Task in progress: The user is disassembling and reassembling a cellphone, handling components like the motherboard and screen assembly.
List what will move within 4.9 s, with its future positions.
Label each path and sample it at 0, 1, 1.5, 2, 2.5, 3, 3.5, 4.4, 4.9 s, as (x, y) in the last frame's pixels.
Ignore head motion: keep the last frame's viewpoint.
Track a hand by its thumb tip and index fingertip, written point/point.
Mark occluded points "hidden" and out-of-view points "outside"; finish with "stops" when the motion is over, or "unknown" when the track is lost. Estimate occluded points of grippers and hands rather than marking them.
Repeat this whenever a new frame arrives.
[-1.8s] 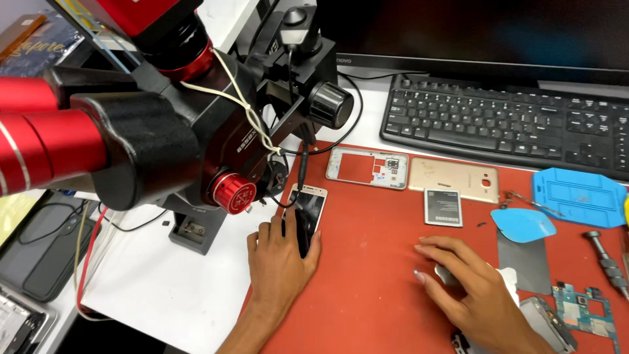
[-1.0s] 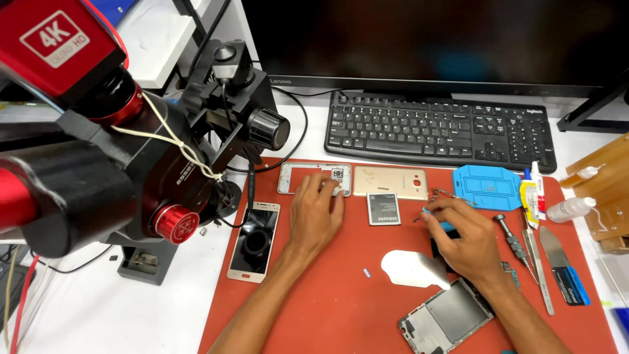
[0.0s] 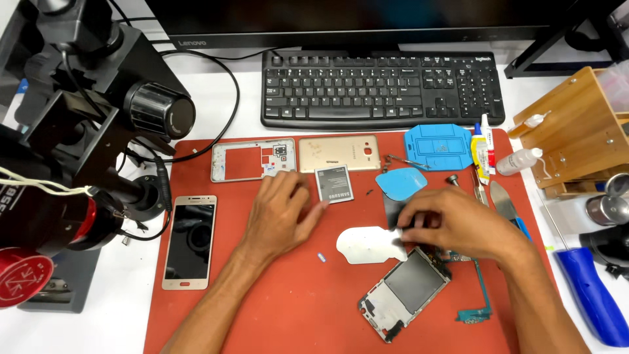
phone chassis with metal plate: (404, 294) (388, 285) (383, 256) (383, 252) (382, 252) (367, 245) (363, 230) (356, 217) (353, 218)
tiny light-blue phone part: (321, 258) (321, 258) (321, 258) (322, 261) (319, 259) (306, 223) hidden hidden hidden
left hand: (325, 199)/(302, 204) (332, 209)/(318, 210) (316, 269)/(322, 254) (318, 264)/(324, 259) (316, 257)/(313, 260) (303, 227)/(302, 213) (307, 225)/(308, 220) (337, 253)/(342, 252) (346, 259)/(348, 258)
right hand: (401, 240)/(402, 235) (398, 308)/(381, 270) (376, 270)/(373, 240) (379, 266)/(374, 235) (377, 254)/(372, 234) (376, 246)/(376, 228) (374, 229)/(368, 210) (368, 215)/(368, 205) (367, 217)/(366, 205)

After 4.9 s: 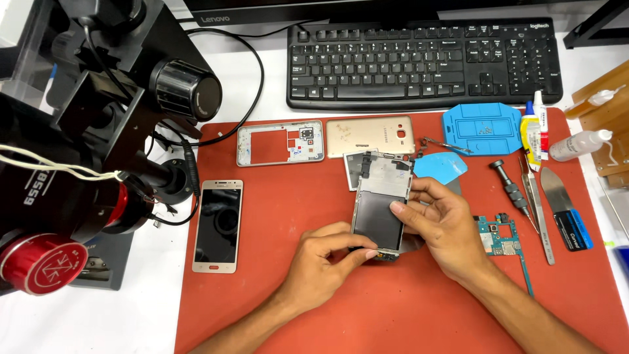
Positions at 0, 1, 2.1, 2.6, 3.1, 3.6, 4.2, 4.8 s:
phone chassis with metal plate: (381, 206) (379, 178) (381, 180) (382, 180) (381, 181) (373, 174) (367, 171) (364, 168)
left hand: (373, 249)/(375, 248) (375, 227)/(365, 188) (375, 232)/(368, 189) (374, 231)/(368, 186) (371, 230)/(368, 189) (365, 222)/(359, 185) (363, 218)/(355, 183) (362, 216)/(350, 182)
right hand: (396, 205)/(395, 192) (376, 232)/(377, 177) (373, 232)/(375, 179) (373, 235)/(375, 178) (377, 230)/(374, 177) (386, 213)/(404, 160) (370, 224)/(368, 214) (374, 218)/(370, 215)

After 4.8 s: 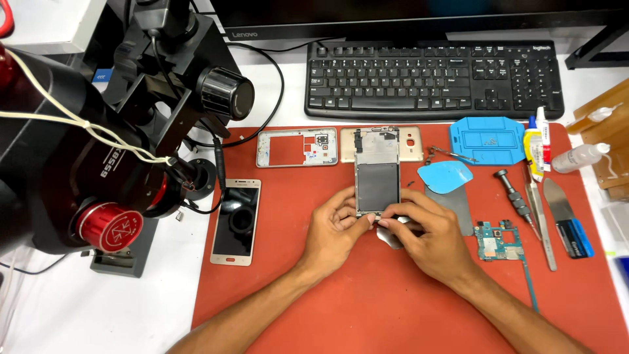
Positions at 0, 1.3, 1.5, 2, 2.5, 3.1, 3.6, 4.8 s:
phone chassis with metal plate: (377, 173) (370, 173) (372, 174) (375, 179) (335, 159) (344, 162) (374, 194) (385, 216)
left hand: (374, 218)/(364, 186) (370, 215)/(365, 190) (367, 213)/(367, 187) (359, 208)/(359, 185) (319, 191)/(314, 169) (332, 194)/(323, 172) (354, 213)/(349, 210) (387, 218)/(382, 178)
right hand: (386, 219)/(382, 216) (395, 212)/(389, 212) (393, 205)/(390, 206) (394, 183)/(392, 185) (400, 152)/(400, 149) (398, 152)/(396, 149) (390, 201)/(392, 193) (403, 224)/(398, 200)

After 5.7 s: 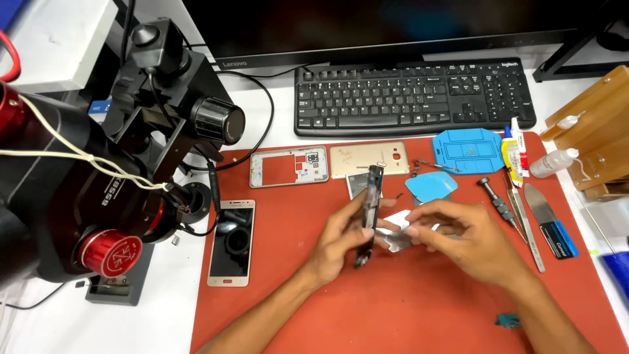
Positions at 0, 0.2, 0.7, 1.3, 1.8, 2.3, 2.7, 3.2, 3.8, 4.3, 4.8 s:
phone chassis with metal plate: (370, 216) (359, 210) (356, 212) (362, 213) (365, 214) (362, 216) (365, 218) (364, 221) (364, 208) (363, 212) (368, 215)
teal phone motherboard: (490, 246) (490, 246) (490, 246) (484, 255) (480, 259) (477, 256) (480, 255) (484, 256) (412, 192) (379, 182) (370, 188)
left hand: (372, 229)/(386, 194) (352, 218)/(386, 203) (345, 221)/(383, 206) (351, 213)/(387, 223) (357, 216)/(389, 223) (357, 214)/(386, 218) (360, 212)/(386, 223) (363, 213)/(381, 214) (369, 201)/(371, 201) (357, 204)/(362, 185) (354, 204)/(366, 190)
right hand: (411, 232)/(407, 225) (462, 262)/(460, 253) (478, 262)/(486, 240) (480, 267)/(488, 245) (481, 261)/(481, 246) (480, 256)/(470, 231) (476, 264)/(507, 254) (461, 272)/(495, 257) (422, 197)/(419, 191) (396, 189)/(393, 187) (388, 199)/(395, 190)

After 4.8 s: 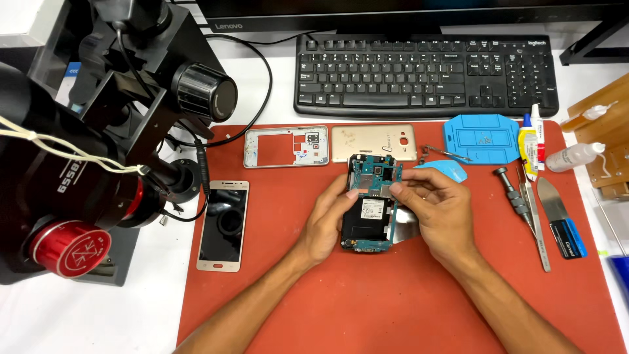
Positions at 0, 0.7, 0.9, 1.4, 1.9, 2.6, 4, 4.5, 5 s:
phone chassis with metal plate: (370, 204) (369, 205) (367, 204) (369, 201) (370, 202) (369, 207) (377, 221) (377, 226) (377, 229)
teal phone motherboard: (374, 176) (373, 177) (370, 177) (373, 175) (373, 178) (372, 180) (381, 199) (380, 209) (381, 207)
left hand: (355, 191)/(369, 176) (363, 189)/(375, 177) (361, 189)/(369, 175) (361, 187)/(373, 178) (364, 190)/(375, 177) (356, 190)/(371, 183) (370, 207)/(380, 205) (369, 217)/(376, 201) (369, 215)/(380, 199)
right hand: (392, 188)/(400, 178) (388, 185)/(395, 176) (390, 185)/(397, 177) (392, 184)/(398, 176) (389, 191)/(396, 180) (387, 191)/(408, 169) (400, 191)/(401, 182) (402, 202)/(404, 186) (407, 191)/(405, 191)

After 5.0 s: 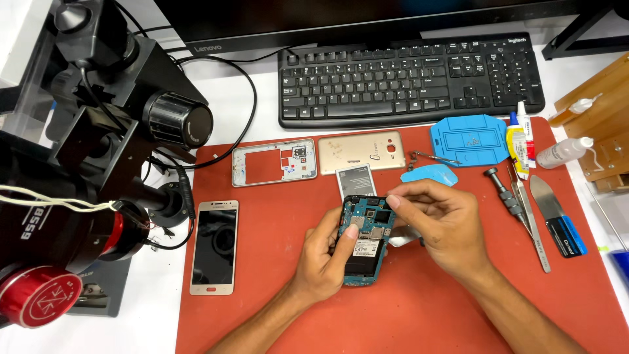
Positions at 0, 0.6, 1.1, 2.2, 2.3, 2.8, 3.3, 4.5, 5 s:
phone chassis with metal plate: (364, 241) (362, 242) (361, 241) (356, 248) (356, 248) (351, 235) (329, 215) (377, 221) (358, 249)
teal phone motherboard: (367, 218) (366, 219) (364, 218) (359, 227) (359, 228) (351, 208) (326, 187) (382, 195) (359, 222)
left hand: (354, 229)/(365, 211) (366, 230)/(365, 217) (363, 229)/(362, 212) (358, 240)/(357, 221) (358, 239)/(357, 222) (355, 219)/(358, 200) (320, 196)/(319, 182) (371, 249)/(372, 224) (350, 226)/(348, 226)
right hand: (391, 200)/(390, 200) (389, 201)/(390, 201) (388, 207)/(382, 195) (383, 222)/(384, 207) (383, 219)/(381, 207) (379, 203)/(373, 181) (355, 256)/(345, 234) (382, 207)/(375, 197) (363, 237)/(354, 220)

